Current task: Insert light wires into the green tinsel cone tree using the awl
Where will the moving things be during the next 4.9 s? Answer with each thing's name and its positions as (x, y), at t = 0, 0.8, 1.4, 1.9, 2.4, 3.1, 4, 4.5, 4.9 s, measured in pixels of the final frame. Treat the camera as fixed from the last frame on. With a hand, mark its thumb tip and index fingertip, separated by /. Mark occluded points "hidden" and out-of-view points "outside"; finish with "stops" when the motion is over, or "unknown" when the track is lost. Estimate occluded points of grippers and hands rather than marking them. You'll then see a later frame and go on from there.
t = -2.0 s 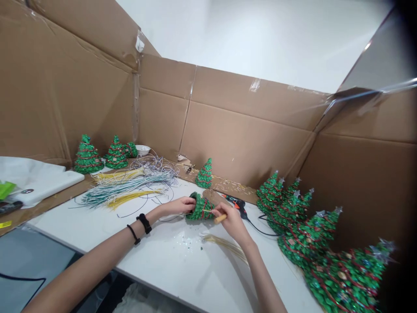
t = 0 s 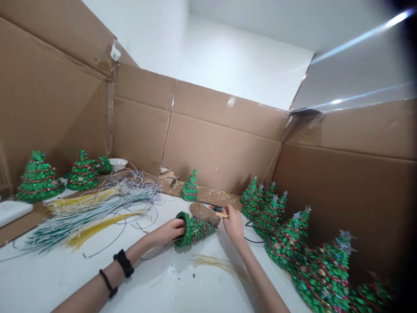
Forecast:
wooden-handled awl: (220, 215) (224, 213) (221, 231) (225, 232) (227, 234) (227, 233) (235, 221) (227, 218) (229, 218)
black and orange glue gun: (220, 210) (229, 209) (215, 215) (219, 216) (221, 216) (222, 217) (235, 210) (230, 214) (234, 221)
right hand: (223, 211)/(222, 212) (226, 213)/(230, 216) (214, 223)/(215, 215) (216, 224)/(217, 216) (217, 224)/(217, 216) (218, 223)/(217, 216) (231, 216)/(234, 213) (227, 218)/(230, 218) (226, 212)/(221, 212)

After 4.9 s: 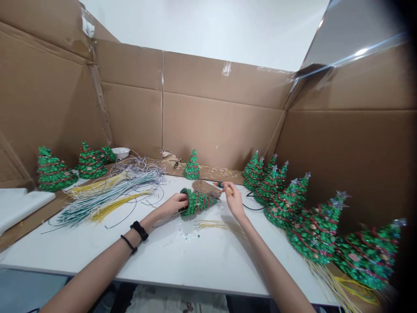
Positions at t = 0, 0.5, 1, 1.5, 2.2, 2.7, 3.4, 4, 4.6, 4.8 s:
wooden-handled awl: (228, 190) (210, 212) (209, 211) (209, 209) (209, 207) (208, 203) (205, 204) stops
right hand: (225, 185)/(221, 186) (200, 200)/(201, 204) (198, 202)/(201, 206) (198, 199)/(200, 204) (196, 201)/(199, 202) (197, 201)/(195, 190) stops

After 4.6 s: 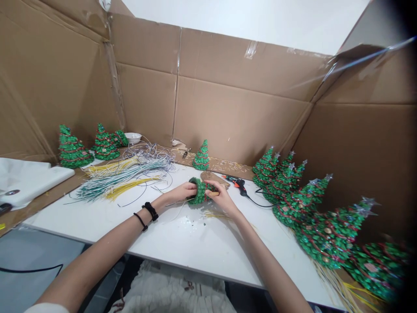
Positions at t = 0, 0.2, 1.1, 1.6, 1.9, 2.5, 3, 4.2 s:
wooden-handled awl: (212, 194) (212, 194) (213, 193) (211, 197) (218, 192) (241, 201) (232, 204) (222, 215)
right hand: (205, 190)/(203, 182) (205, 191)/(203, 182) (206, 190)/(203, 182) (204, 192)/(203, 182) (213, 184)/(210, 179) (224, 184)/(222, 202) (216, 187)/(213, 203) (211, 195)/(207, 208)

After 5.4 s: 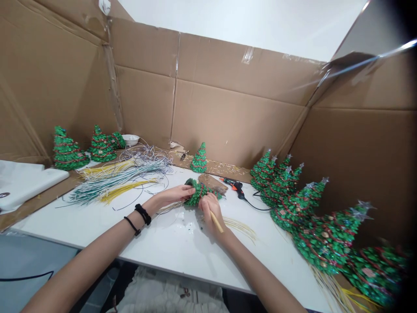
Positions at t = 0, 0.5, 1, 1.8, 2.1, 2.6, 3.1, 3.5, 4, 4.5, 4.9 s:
wooden-handled awl: (216, 221) (210, 223) (207, 224) (205, 225) (205, 225) (212, 215) (217, 195) (219, 194) hidden hidden hidden
left hand: (197, 190)/(196, 196) (197, 190)/(192, 196) (197, 190)/(190, 195) (198, 190)/(190, 195) (198, 190)/(187, 193) (195, 187)/(186, 188) (195, 186)/(196, 175) (197, 189)/(198, 177) stops
right hand: (204, 199)/(202, 211) (200, 200)/(198, 211) (198, 200)/(196, 210) (197, 200)/(194, 209) (196, 202)/(195, 208) (200, 200)/(205, 205) (219, 187)/(217, 191) (221, 193)/(218, 193) (209, 195)/(213, 196) (210, 193)/(208, 195) (211, 192)/(210, 195)

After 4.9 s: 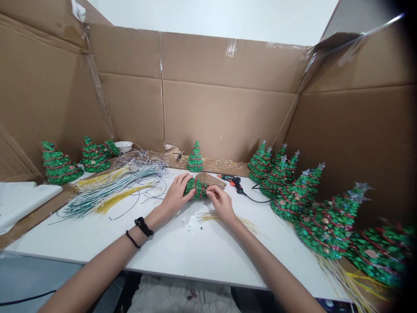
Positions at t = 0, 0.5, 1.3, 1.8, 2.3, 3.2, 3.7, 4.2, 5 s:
left hand: (194, 189)/(194, 177) (194, 189)/(194, 177) (198, 196)/(197, 179) (195, 195)/(196, 179) (195, 196)/(196, 178) (196, 196)/(196, 179) (196, 197)/(197, 178) (193, 191)/(196, 190) (170, 174)/(170, 171)
right hand: (208, 191)/(207, 194) (212, 186)/(211, 189) (207, 191)/(206, 195) (205, 190)/(207, 195) (210, 191)/(209, 195) (208, 192)/(206, 195) (218, 178)/(215, 182) (206, 193)/(202, 196) (231, 175)/(229, 173)

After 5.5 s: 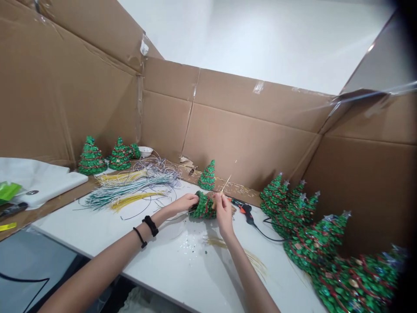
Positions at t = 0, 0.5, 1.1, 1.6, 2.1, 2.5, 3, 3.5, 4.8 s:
thin pale light wire: (225, 185) (214, 199) (213, 198) (212, 199) (212, 200) hidden hidden hidden hidden
left hand: (201, 199)/(195, 205) (199, 205)/(196, 206) (203, 201)/(197, 207) (203, 199)/(197, 207) (203, 200)/(199, 208) (204, 200)/(198, 208) (204, 200)/(199, 208) (205, 199)/(197, 207) (204, 199)/(204, 207)
right hand: (218, 192)/(213, 199) (210, 199)/(208, 201) (208, 199)/(207, 203) (208, 200)/(206, 201) (207, 201)/(206, 203) (214, 198)/(211, 200) (233, 195)/(232, 189) (224, 198)/(216, 208) (225, 197)/(219, 213)

